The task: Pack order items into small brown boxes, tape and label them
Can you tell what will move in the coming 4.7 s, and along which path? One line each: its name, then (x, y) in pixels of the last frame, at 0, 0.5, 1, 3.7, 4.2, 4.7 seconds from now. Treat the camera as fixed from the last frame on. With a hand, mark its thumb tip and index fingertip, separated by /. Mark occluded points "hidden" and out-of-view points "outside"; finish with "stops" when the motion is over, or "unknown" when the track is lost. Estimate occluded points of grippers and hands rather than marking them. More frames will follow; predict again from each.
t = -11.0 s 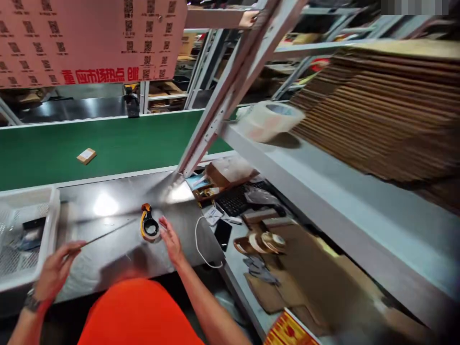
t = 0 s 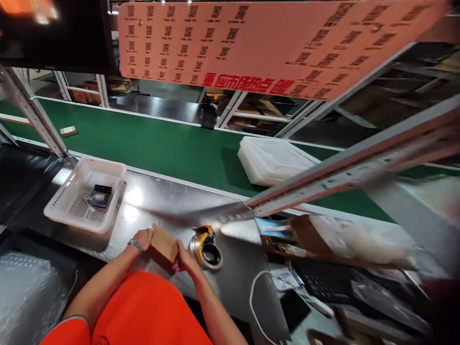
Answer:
small brown cardboard box: (164, 245) (165, 239) (164, 238) (153, 240) (159, 244) (157, 245)
yellow tape dispenser: (206, 248) (206, 248) (206, 248) (206, 248) (203, 243) (171, 237)
left hand: (152, 228)/(153, 234) (122, 203)/(126, 202) (99, 198)/(103, 195) (150, 235)/(146, 229) (150, 232)/(150, 232) (152, 234)/(151, 232)

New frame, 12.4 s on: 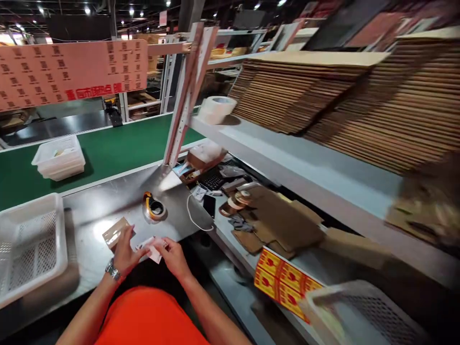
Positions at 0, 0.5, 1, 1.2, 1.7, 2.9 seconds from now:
white shipping label: (152, 249) (183, 274) (197, 282) (199, 283) (211, 290) (205, 302)
right hand: (151, 242)/(152, 245) (194, 281)/(189, 286) (224, 298)/(211, 298) (227, 302)/(214, 301) (230, 307)/(216, 309) outside/(388, 344)

